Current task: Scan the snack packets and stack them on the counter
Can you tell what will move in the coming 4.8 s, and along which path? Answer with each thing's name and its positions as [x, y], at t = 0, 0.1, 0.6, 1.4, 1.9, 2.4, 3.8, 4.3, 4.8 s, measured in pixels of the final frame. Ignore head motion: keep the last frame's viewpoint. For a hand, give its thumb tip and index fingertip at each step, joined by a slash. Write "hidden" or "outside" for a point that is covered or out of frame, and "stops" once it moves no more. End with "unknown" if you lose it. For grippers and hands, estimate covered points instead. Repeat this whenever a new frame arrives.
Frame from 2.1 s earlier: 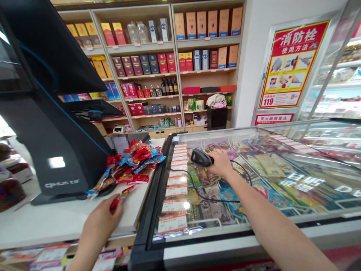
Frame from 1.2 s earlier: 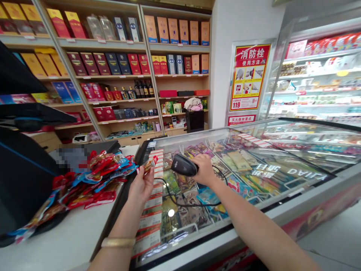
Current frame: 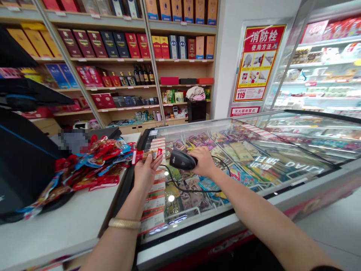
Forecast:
black barcode scanner: [183, 160] [182, 161] [182, 160] [198, 143] [196, 145] [193, 147] [200, 142] [199, 143] [197, 145]
narrow red snack packet: [147, 155] [147, 156] [152, 154] [183, 151] stops
blue snack packet: hidden hidden hidden hidden hidden [127, 156] [182, 157] [185, 160] [185, 160]
left hand: [152, 155]/[151, 155] [151, 154]/[151, 155] [156, 154]/[158, 152] [138, 164]/[137, 160] [117, 174]/[119, 167] [130, 155]/[113, 147] [178, 166]/[176, 154] [155, 163]/[155, 155] [141, 165]/[140, 158]
right hand: [187, 168]/[185, 159] [186, 169]/[185, 159] [185, 168]/[184, 158] [200, 151]/[200, 146] [197, 152]/[198, 146] [195, 154]/[196, 148] [201, 149]/[202, 143] [201, 150]/[202, 146] [200, 152]/[199, 147]

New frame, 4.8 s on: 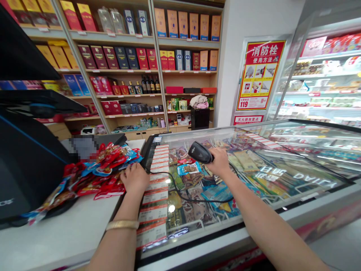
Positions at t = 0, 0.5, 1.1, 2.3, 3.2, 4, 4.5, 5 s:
black barcode scanner: [201, 153] [199, 154] [186, 173] [205, 148] [203, 149] [188, 165] [206, 147] [206, 148]
blue snack packet: hidden hidden [155, 175] [197, 183] stops
red snack packet: hidden hidden hidden [117, 153] hidden [159, 159] [185, 163] [188, 163]
right hand: [204, 160]/[203, 155] [201, 161]/[201, 156] [188, 182]/[185, 171] [203, 156]/[207, 154] [203, 157]/[206, 155] [194, 173]/[192, 167] [203, 156]/[206, 155] [205, 156]/[208, 156]

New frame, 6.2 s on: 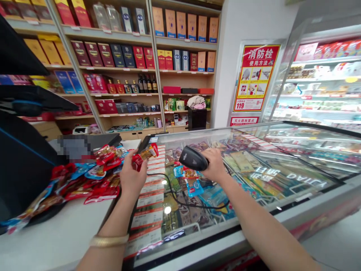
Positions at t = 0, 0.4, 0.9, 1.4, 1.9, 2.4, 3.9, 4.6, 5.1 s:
black barcode scanner: [193, 159] [187, 167] [196, 154] [204, 148] [203, 150] [202, 152] [194, 160] [190, 164] [200, 152]
red snack packet: [145, 155] [157, 159] [162, 160] [190, 175] [190, 175] [190, 175] [190, 175] hidden hidden
red snack packet: hidden hidden hidden hidden hidden [107, 160] [146, 157] [159, 161] [188, 172]
left hand: [145, 160]/[138, 151] [156, 164]/[153, 156] [163, 166]/[162, 156] [188, 182]/[189, 165] [123, 167]/[115, 160] [117, 170]/[112, 158] [145, 159]/[132, 150] [159, 162]/[150, 153] [180, 177]/[180, 163]
right hand: [196, 166]/[196, 159] [190, 173]/[190, 165] [199, 162]/[199, 155] [205, 157]/[207, 152] [204, 157]/[206, 153] [202, 159]/[204, 155] [194, 168]/[196, 161] [193, 171]/[193, 163] [200, 159]/[202, 155]

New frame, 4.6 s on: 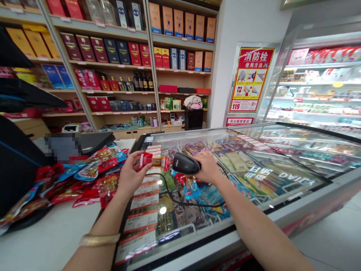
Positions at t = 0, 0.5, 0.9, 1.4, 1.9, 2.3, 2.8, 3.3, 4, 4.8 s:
black barcode scanner: [186, 164] [196, 153] [195, 153] [194, 154] [194, 153] [185, 162] [183, 164] [196, 149] [194, 152] [185, 167]
red snack packet: [154, 161] [184, 172] [184, 172] [184, 172] [184, 172] hidden hidden hidden hidden hidden
wide red snack packet: [108, 190] [108, 190] [112, 195] [118, 178] [111, 165] [145, 160] [158, 162] [194, 181] stops
small red snack packet: hidden hidden hidden hidden hidden hidden hidden hidden [129, 163] [144, 160]
left hand: [154, 163]/[145, 153] [176, 178]/[176, 164] [128, 178]/[115, 173] [123, 186]/[119, 182] [112, 158]/[114, 159] [137, 155]/[143, 149] [153, 157]/[158, 153] [173, 172]/[168, 159] [131, 169]/[129, 167] [149, 161]/[146, 163]
right hand: [189, 172]/[189, 164] [197, 160]/[199, 156] [196, 160]/[198, 155] [196, 161]/[197, 156] [195, 161]/[197, 156] [186, 172]/[187, 164] [184, 173]/[185, 165] [195, 158]/[199, 156] [194, 160]/[196, 156] [183, 177]/[184, 170]

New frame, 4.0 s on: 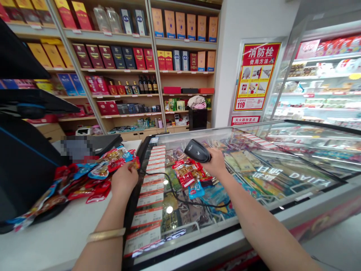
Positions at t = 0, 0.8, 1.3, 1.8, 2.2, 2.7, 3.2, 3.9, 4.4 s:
black barcode scanner: [197, 151] [188, 166] [196, 153] [199, 151] [199, 152] [197, 153] [190, 161] [196, 153] [201, 150]
small red snack packet: [135, 163] [149, 160] [161, 166] [190, 166] hidden hidden hidden hidden hidden
red snack packet: hidden hidden hidden hidden [107, 160] [98, 157] [147, 154] [161, 154] [185, 174]
left hand: [138, 169]/[135, 167] [154, 161]/[151, 163] [164, 162]/[161, 160] [182, 172]/[182, 164] [123, 168]/[116, 158] [96, 164]/[101, 161] [138, 155]/[138, 159] [155, 157]/[157, 157] [174, 171]/[177, 163]
right hand: [197, 160]/[199, 156] [187, 176]/[187, 169] [193, 164]/[196, 160] [197, 160]/[199, 157] [198, 161]/[200, 158] [197, 160]/[197, 156] [192, 169]/[193, 162] [196, 162]/[198, 155] [202, 157]/[203, 153]

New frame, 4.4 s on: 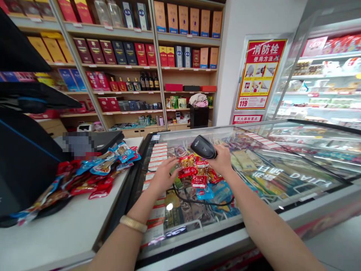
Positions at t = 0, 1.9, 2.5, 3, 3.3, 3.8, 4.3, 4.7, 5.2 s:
black barcode scanner: [204, 148] [196, 155] [187, 168] [204, 146] [210, 144] [207, 146] [206, 146] [194, 158] [189, 165]
blue snack packet: [124, 153] [152, 156] [161, 157] [177, 167] [187, 173] [183, 180] stops
blue snack packet: hidden [126, 154] [126, 154] [126, 154] [126, 154] [126, 154] [123, 152] [146, 151] [163, 156]
left hand: [176, 169]/[179, 161] [152, 162]/[145, 143] [158, 166]/[153, 143] unknown
right hand: [204, 156]/[206, 151] [197, 163]/[198, 157] [191, 174]/[190, 167] [205, 155]/[207, 150] [209, 152]/[212, 147] [207, 154]/[210, 151] [205, 154]/[208, 149] [197, 166]/[196, 158] [194, 172]/[193, 165]

